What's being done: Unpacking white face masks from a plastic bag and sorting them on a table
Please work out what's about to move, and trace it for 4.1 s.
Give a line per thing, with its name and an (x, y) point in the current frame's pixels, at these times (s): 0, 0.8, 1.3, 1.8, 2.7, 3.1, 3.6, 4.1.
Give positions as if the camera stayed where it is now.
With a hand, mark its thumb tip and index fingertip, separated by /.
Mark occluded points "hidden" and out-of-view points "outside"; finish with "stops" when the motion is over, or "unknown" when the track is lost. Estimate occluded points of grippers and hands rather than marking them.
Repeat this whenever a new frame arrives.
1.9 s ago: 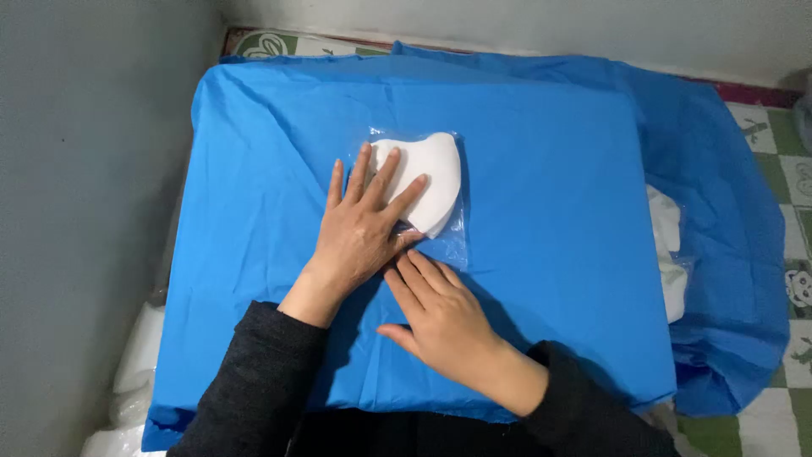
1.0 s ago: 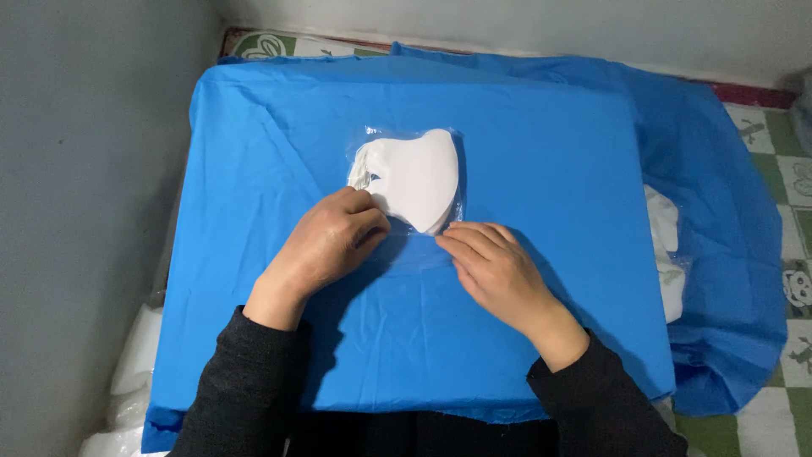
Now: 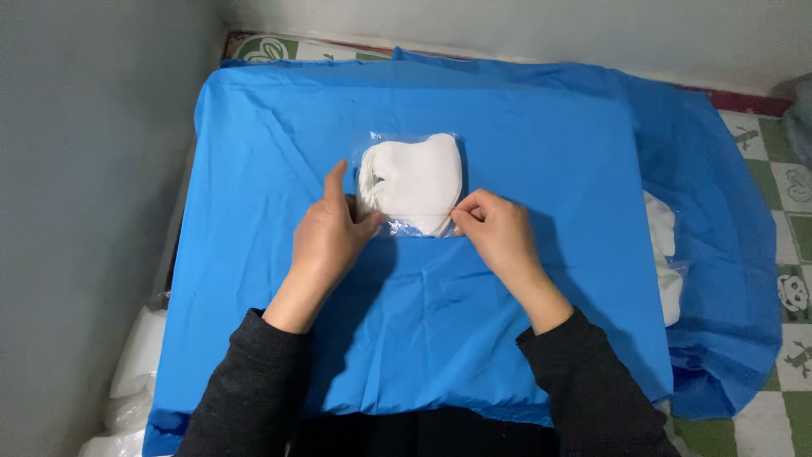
sealed clear packet of white masks: (410, 184) (458, 210) (733, 265) hidden hidden hidden hidden hidden
clear plastic bag: hidden hidden hidden hidden hidden hidden (32, 299) (415, 365)
stack of white face masks: hidden hidden hidden hidden hidden hidden (17, 258) (452, 353)
left hand: (377, 214)/(339, 164) (399, 255)/(399, 204) (144, 371)/(102, 357) (168, 369)/(141, 373) (161, 363)/(136, 355) (157, 338)/(143, 353) (100, 415)/(70, 379) (369, 363)/(348, 283)
right hand: (459, 213)/(456, 217) (480, 241)/(524, 162) (715, 286)/(772, 285) (724, 296)/(770, 293) (467, 229)/(466, 191) (468, 230)/(459, 200) (463, 235)/(451, 205) (446, 273)/(432, 211)

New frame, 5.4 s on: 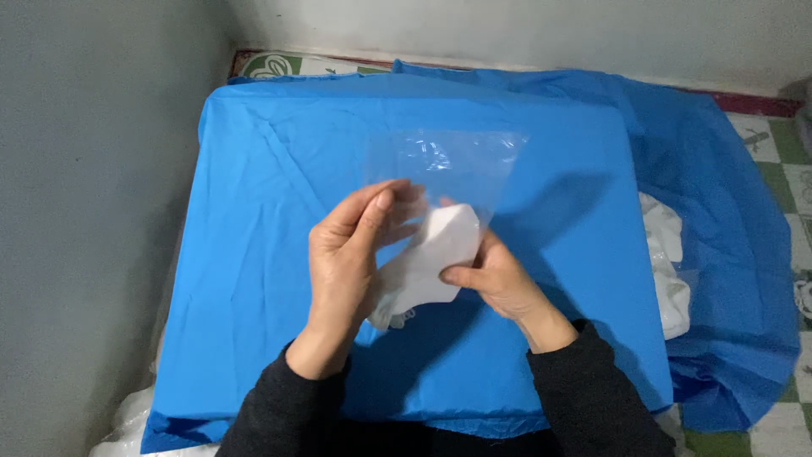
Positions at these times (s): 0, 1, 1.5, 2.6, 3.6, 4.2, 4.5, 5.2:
clear plastic bag: (438, 190) (294, 157) (274, 154) (275, 145) (271, 153) stops
stack of white face masks: (429, 263) (568, 179) (570, 176) (579, 173) stops
white face mask: hidden hidden hidden hidden (596, 167) (445, 196) (445, 199) (442, 205)
left hand: (387, 195)/(402, 181) (322, 212)/(337, 185) (317, 191)/(333, 179) (303, 199)/(325, 173) (380, 222)/(385, 199) (397, 224)/(390, 178) (370, 210)/(380, 196) (378, 216)/(378, 202)
right hand: (441, 278)/(444, 208) (591, 189)/(633, 170) (601, 187)/(645, 164) (619, 189)/(634, 165) (617, 192)/(629, 182) (478, 224)/(482, 196) (484, 220)/(479, 189) (483, 217)/(473, 200)

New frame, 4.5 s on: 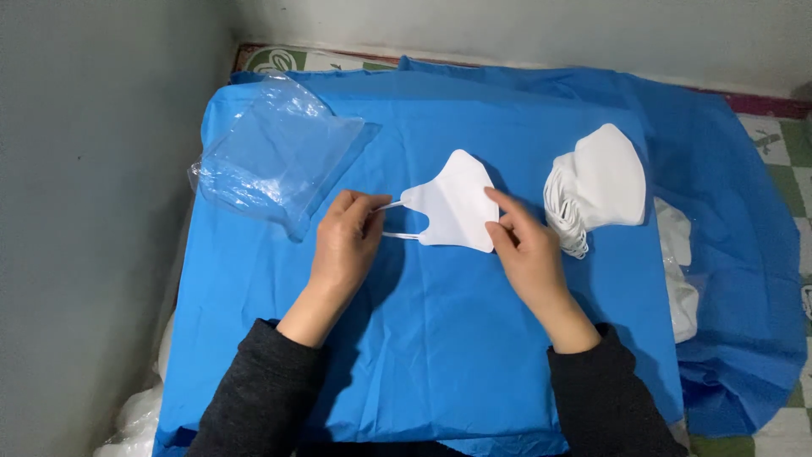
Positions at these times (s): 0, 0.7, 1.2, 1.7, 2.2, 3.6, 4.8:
white face mask: hidden hidden hidden hidden (553, 166) (452, 208) (452, 209)
left hand: (377, 213)/(388, 199) (385, 220)/(385, 205) (391, 218)/(389, 199) (389, 218)/(386, 197) (389, 209)/(395, 197) (389, 220)/(392, 204) (401, 226)/(395, 197)
right hand: (493, 225)/(489, 193) (493, 222)/(483, 205) (621, 188)/(659, 171) (611, 195)/(647, 174) (585, 198)/(595, 190) (500, 220)/(495, 190) (612, 196)/(640, 179)

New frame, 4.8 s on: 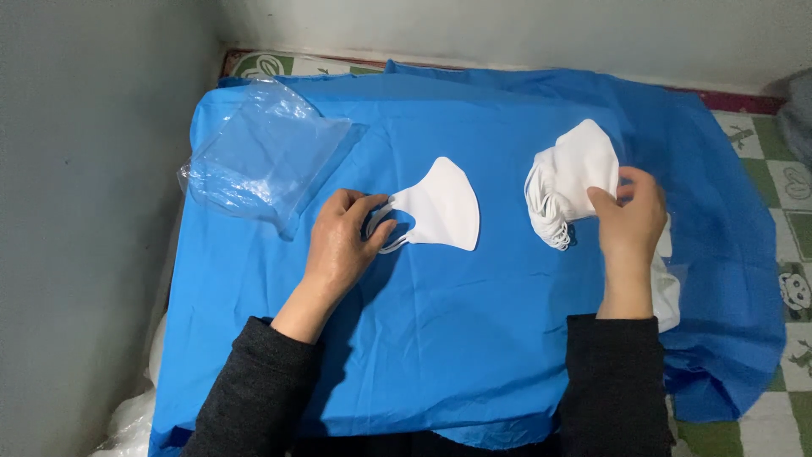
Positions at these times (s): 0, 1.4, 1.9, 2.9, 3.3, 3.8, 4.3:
white face mask: (586, 165) (452, 195) (441, 208) stops
right hand: (594, 190)/(620, 173) (483, 227)/(492, 182) (475, 229)/(469, 201) (600, 193)/(626, 172) (598, 197)/(622, 175) (597, 197)/(617, 157) (598, 198)/(618, 175)

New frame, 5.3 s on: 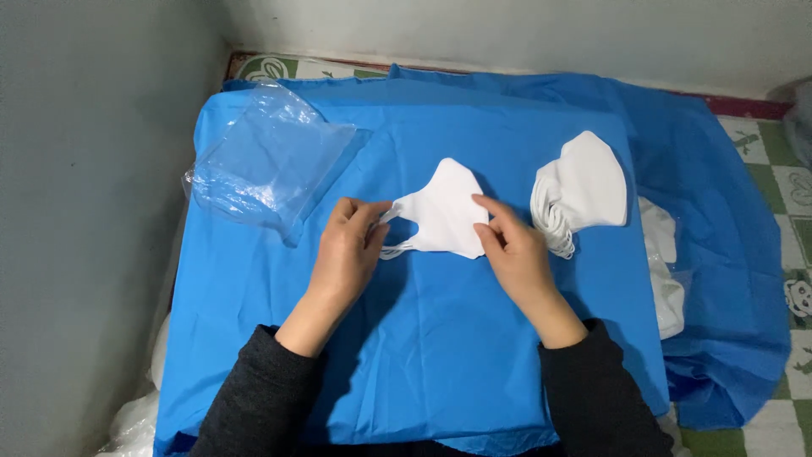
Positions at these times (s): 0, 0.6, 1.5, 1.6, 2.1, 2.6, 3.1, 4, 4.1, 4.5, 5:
white face mask: hidden hidden hidden hidden (513, 192) (453, 203) (444, 213) stops
white face mask: hidden hidden hidden hidden hidden hidden hidden hidden hidden (585, 175) (543, 186)
left hand: (379, 224)/(387, 205) (384, 227)/(383, 206) (392, 225)/(381, 196) (393, 226)/(381, 195) (423, 254)/(391, 174) (381, 221)/(390, 197) (378, 227)/(388, 204) (390, 219)/(381, 193) (390, 219)/(381, 193) (392, 220)/(375, 186) (410, 241)/(371, 169)
right hand: (479, 225)/(475, 199) (482, 222)/(470, 210) (608, 196)/(630, 177) (607, 196)/(628, 176) (546, 211)/(557, 198) (495, 221)/(495, 188) (484, 227)/(462, 214) (599, 197)/(628, 175) (599, 196)/(628, 175) (600, 200)/(618, 184) (578, 203)/(591, 199)

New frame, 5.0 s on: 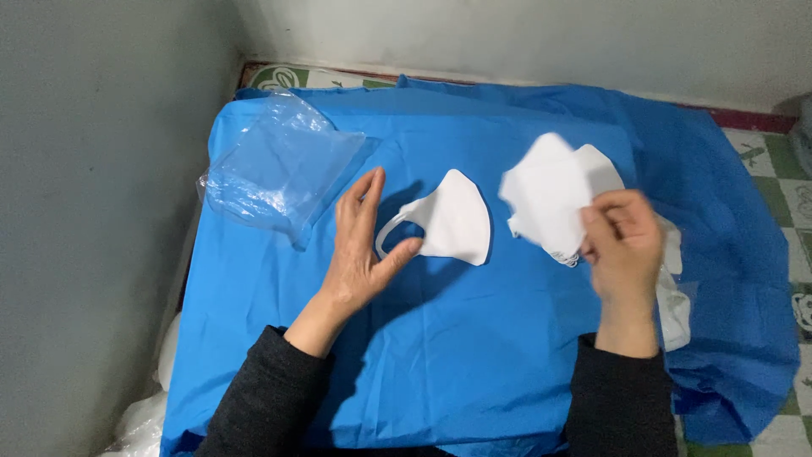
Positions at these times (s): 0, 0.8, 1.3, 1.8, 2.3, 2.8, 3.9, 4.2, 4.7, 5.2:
white face mask: (548, 193) (452, 215) (451, 217) (451, 217) (451, 217) (451, 217) (451, 217) (451, 217) hidden hidden
white face mask: hidden hidden hidden hidden hidden hidden (592, 183) (581, 186) (462, 211) (450, 218)
left hand: (417, 244)/(380, 173) (389, 226)/(395, 204) (397, 230)/(389, 207) (400, 227)/(388, 201) (399, 226)/(387, 201) (399, 227)/(390, 203) (401, 227)/(390, 203) (398, 223)/(392, 201) (406, 229)/(396, 186) (390, 235)/(392, 208)
right hand: (582, 210)/(595, 207) (492, 224)/(481, 203) (499, 223)/(492, 201) (605, 205)/(639, 178) (602, 206)/(640, 179) (602, 212)/(632, 185) (610, 207)/(627, 179) (622, 195)/(628, 185) (500, 231)/(505, 204) (486, 231)/(473, 208)

